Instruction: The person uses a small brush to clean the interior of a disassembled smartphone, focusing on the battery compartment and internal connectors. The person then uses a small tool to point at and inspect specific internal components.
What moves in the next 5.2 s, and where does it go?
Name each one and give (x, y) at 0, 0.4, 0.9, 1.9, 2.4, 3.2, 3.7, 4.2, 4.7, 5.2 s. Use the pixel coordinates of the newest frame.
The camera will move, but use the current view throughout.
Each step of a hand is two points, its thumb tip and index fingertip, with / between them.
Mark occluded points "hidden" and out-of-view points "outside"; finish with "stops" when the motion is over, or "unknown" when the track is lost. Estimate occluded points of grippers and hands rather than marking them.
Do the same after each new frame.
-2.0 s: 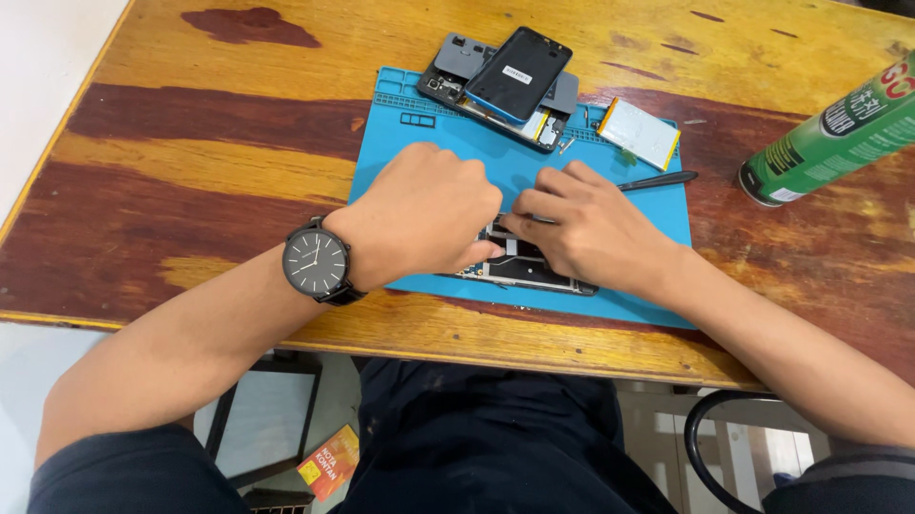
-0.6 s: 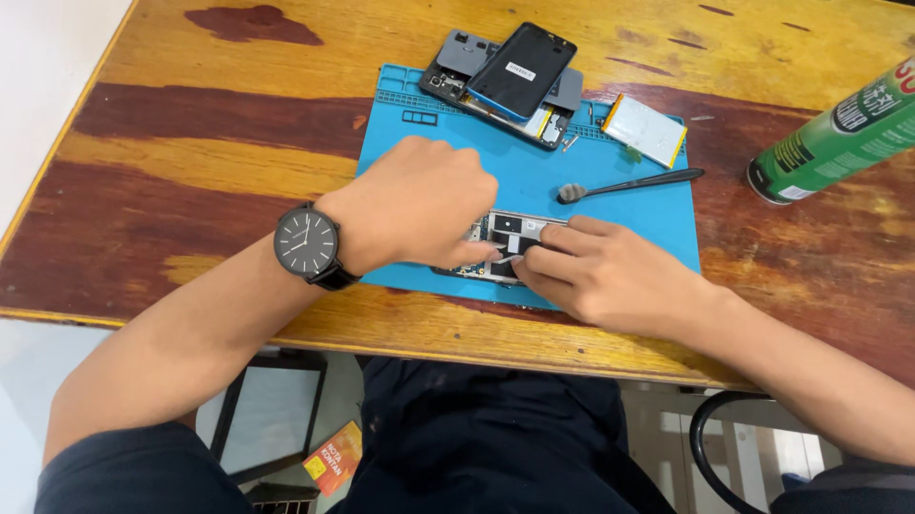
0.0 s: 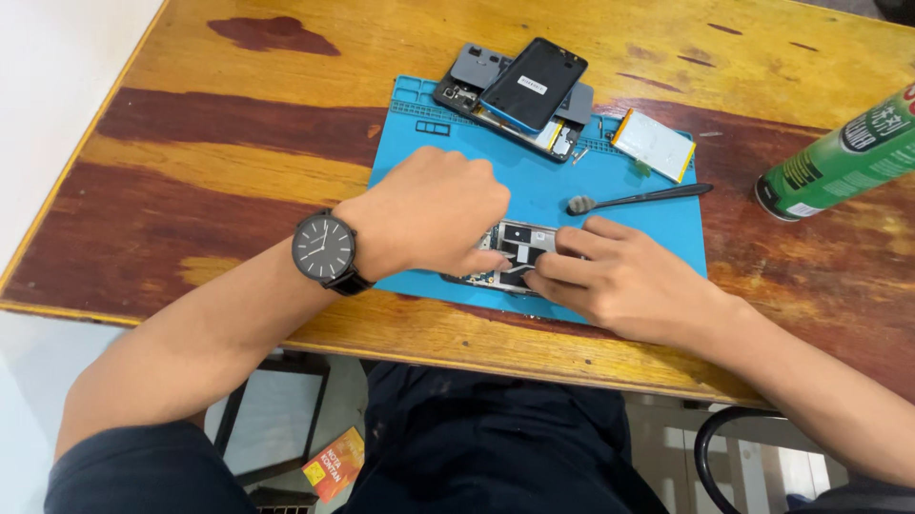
left hand: (498, 267)/(471, 219) (497, 260)/(466, 220) (494, 257)/(467, 221) (495, 259)/(471, 223) (518, 273)/(479, 218) (542, 280)/(538, 207) (536, 278)/(530, 219) (551, 324)/(572, 261) (554, 342)/(580, 249) (554, 337)/(582, 252)
right hand: (565, 297)/(531, 274) (555, 298)/(519, 275) (543, 288)/(518, 270) (546, 290)/(527, 272) (607, 284)/(563, 267) (588, 272)/(585, 267) (594, 290)/(580, 296) (615, 249)/(592, 244) (619, 233)/(595, 226) (610, 240)/(595, 229)

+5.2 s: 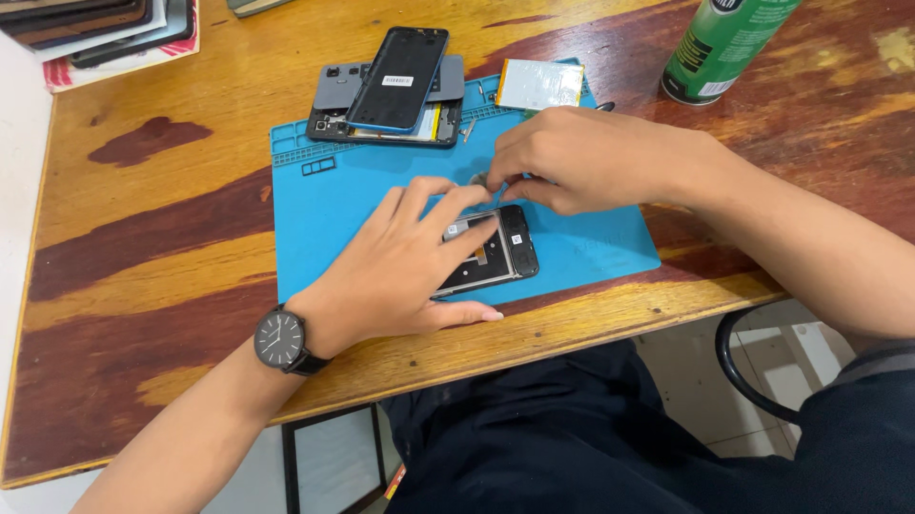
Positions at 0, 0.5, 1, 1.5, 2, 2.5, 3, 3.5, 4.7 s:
small black cleaning brush: (605, 107) (605, 107) (605, 107) (605, 107) (605, 107) (605, 107) (605, 107) (605, 107) (473, 264)
left hand: (492, 319)/(487, 226) (486, 304)/(464, 267) (478, 308)/(465, 272) (482, 305)/(481, 267) (485, 303)/(484, 260) (481, 303)/(482, 278) (491, 309)/(479, 220) (478, 287)/(453, 270) (436, 332)/(455, 227)
right hand: (517, 199)/(499, 194) (514, 212)/(499, 209) (507, 231)/(494, 228) (516, 236)/(494, 221) (518, 229)/(506, 221) (517, 239)/(496, 228) (500, 184)/(497, 174) (517, 127)/(543, 105) (492, 261)/(500, 251)

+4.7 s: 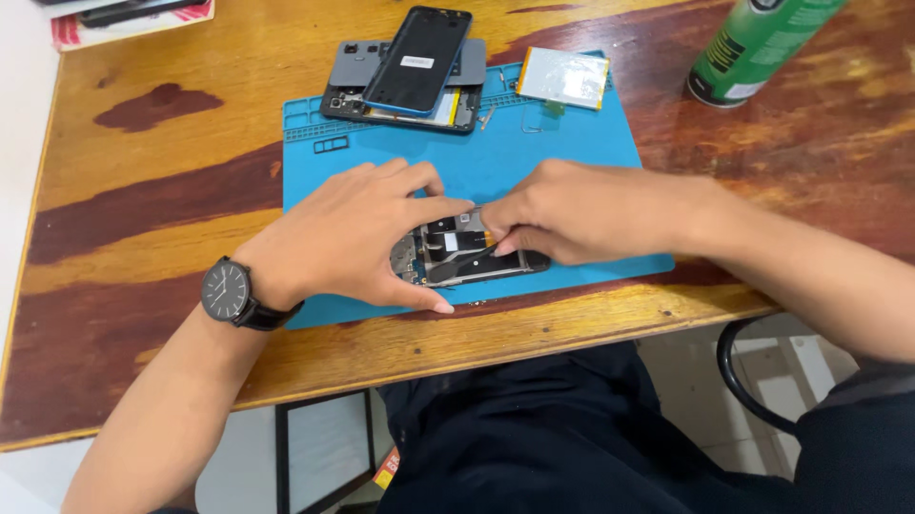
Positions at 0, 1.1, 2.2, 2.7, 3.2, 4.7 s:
small black cleaning brush: (489, 250) (501, 234) (546, 208) (531, 203) (536, 202) (507, 216)
left hand: (445, 317)/(470, 213) (439, 325)/(466, 215) (469, 293)/(441, 260) (472, 294)/(432, 263) (465, 302)/(424, 268) (456, 301)/(425, 264)
right hand: (506, 250)/(515, 240) (516, 231)/(515, 231) (552, 218)/(548, 209) (549, 195)/(552, 192) (562, 197)/(573, 186) (518, 211)/(534, 203)

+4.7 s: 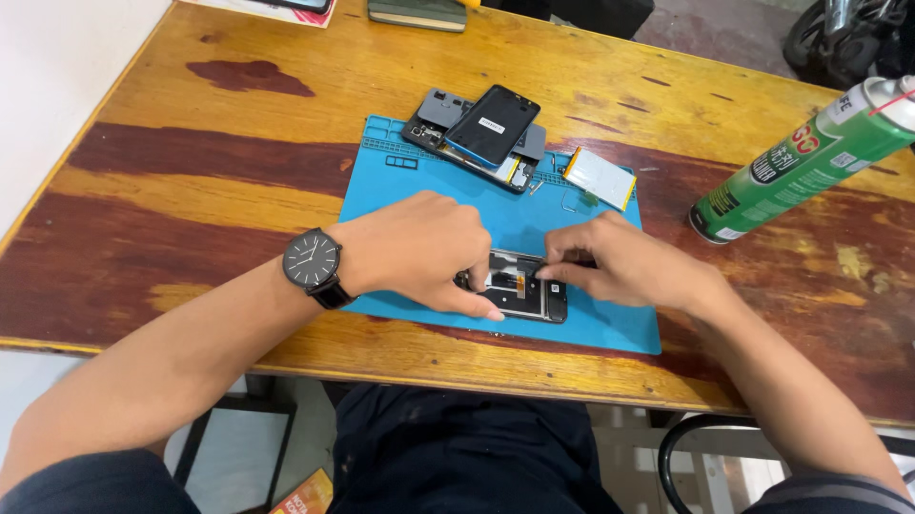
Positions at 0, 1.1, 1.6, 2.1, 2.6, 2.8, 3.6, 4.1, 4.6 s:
small black cleaning brush: (565, 263) (526, 263) (568, 259) (536, 265) (522, 265) (510, 265) (538, 268) (520, 261) (545, 256)
left hand: (492, 324)/(466, 288) (496, 317)/(476, 293) (492, 315)/(471, 290) (483, 296)/(468, 285) (487, 299)/(465, 287) (485, 299)/(462, 289) (483, 301)/(462, 285) (487, 296)/(457, 289) (489, 293)/(457, 283)
right hand: (554, 268)/(568, 266) (535, 278)/(539, 271) (567, 276)/(589, 273) (553, 275)/(551, 266) (538, 285)/(540, 275) (536, 280)/(544, 273) (539, 285)/(536, 277) (529, 270)/(539, 260) (544, 263)/(588, 261)

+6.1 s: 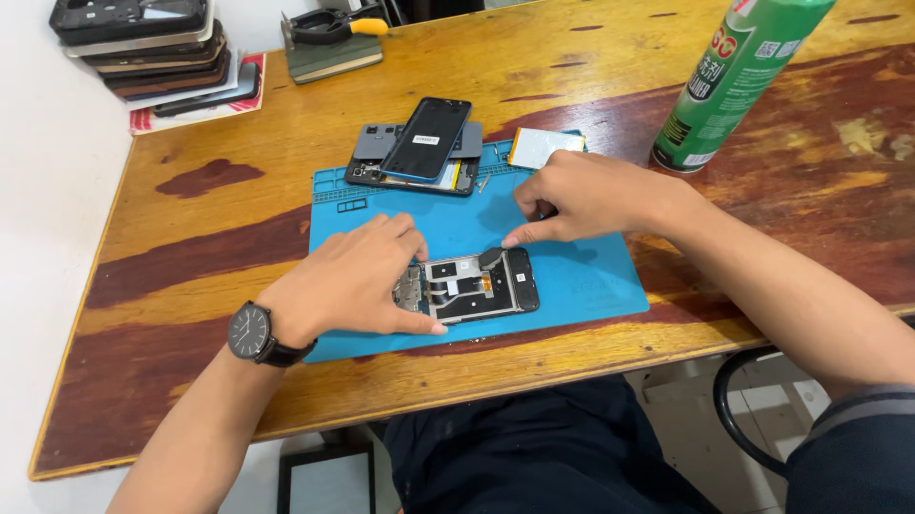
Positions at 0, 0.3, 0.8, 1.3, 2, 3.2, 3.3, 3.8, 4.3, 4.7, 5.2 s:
opened smartphone chassis with exposed circuit board: (462, 287) (462, 287) (462, 287) (460, 280) (435, 163) (380, 203) (383, 204) (406, 214) (381, 204) (380, 216) (377, 209)
small black cleaning brush: (523, 231) (508, 250) (494, 260) (492, 261) (480, 199) (477, 230) (466, 247) (487, 240) (484, 221) (452, 217) (450, 222)
left hand: (438, 337)/(415, 258) (436, 335)/(412, 261) (436, 340)/(415, 266) (433, 331)/(419, 247) (462, 243)/(472, 227) (342, 162)/(420, 183) (329, 164)/(422, 182) (337, 197)/(446, 204) (304, 159)/(423, 179) (306, 155)/(428, 179) (311, 149)/(423, 179)
right hand: (513, 248)/(557, 225) (519, 330)/(511, 256) (509, 331)/(503, 251) (488, 317)/(498, 253) (471, 219)/(478, 207) (492, 240)/(482, 226) (472, 261)/(465, 246) (494, 253)/(497, 241) (483, 238)/(513, 218) (479, 240)/(435, 212) (497, 228)/(431, 229)

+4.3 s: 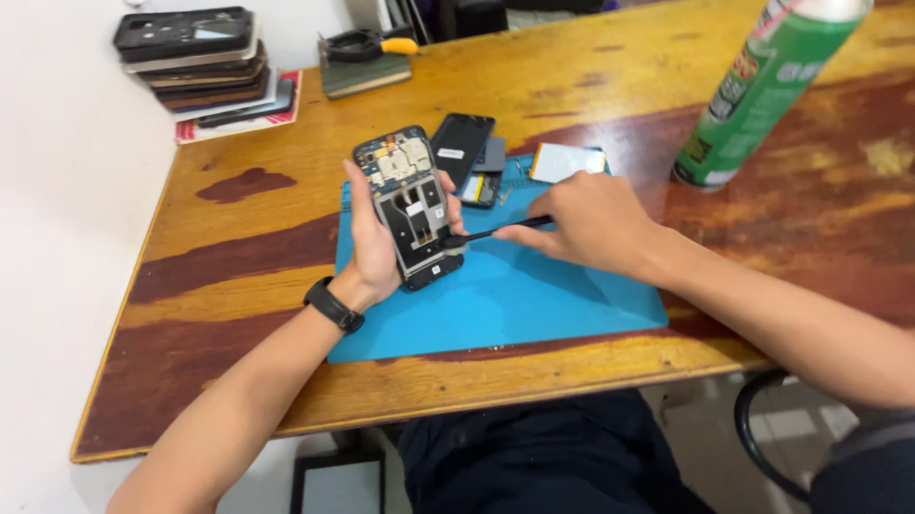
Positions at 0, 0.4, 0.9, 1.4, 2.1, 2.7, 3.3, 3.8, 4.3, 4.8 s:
opened smartphone chassis with exposed circuit board: (409, 207) (412, 216) (409, 209) (410, 210) (413, 213) (413, 213) (414, 213) (413, 218) (425, 220) (421, 219)
small black cleaning brush: (506, 228) (476, 222) (473, 227) (463, 198) (466, 253) (460, 261) (473, 251) (484, 258) (524, 256) (497, 258)
left hand: (340, 162)/(449, 185) (341, 159)/(455, 185) (346, 153)/(450, 185) (346, 154)/(450, 187) (352, 151)/(455, 189) (352, 151)/(455, 194) (350, 154)/(455, 200) (350, 159)/(455, 204) (373, 159)/(468, 206) (363, 159)/(460, 204)
right hand: (504, 244)/(535, 226) (500, 246)/(460, 217) (518, 235)/(454, 233) (519, 218)/(460, 200) (502, 264)/(450, 260) (521, 263)/(459, 256) (524, 258)/(457, 256) (528, 267)/(452, 259) (568, 276)/(502, 251) (539, 274)/(473, 250)

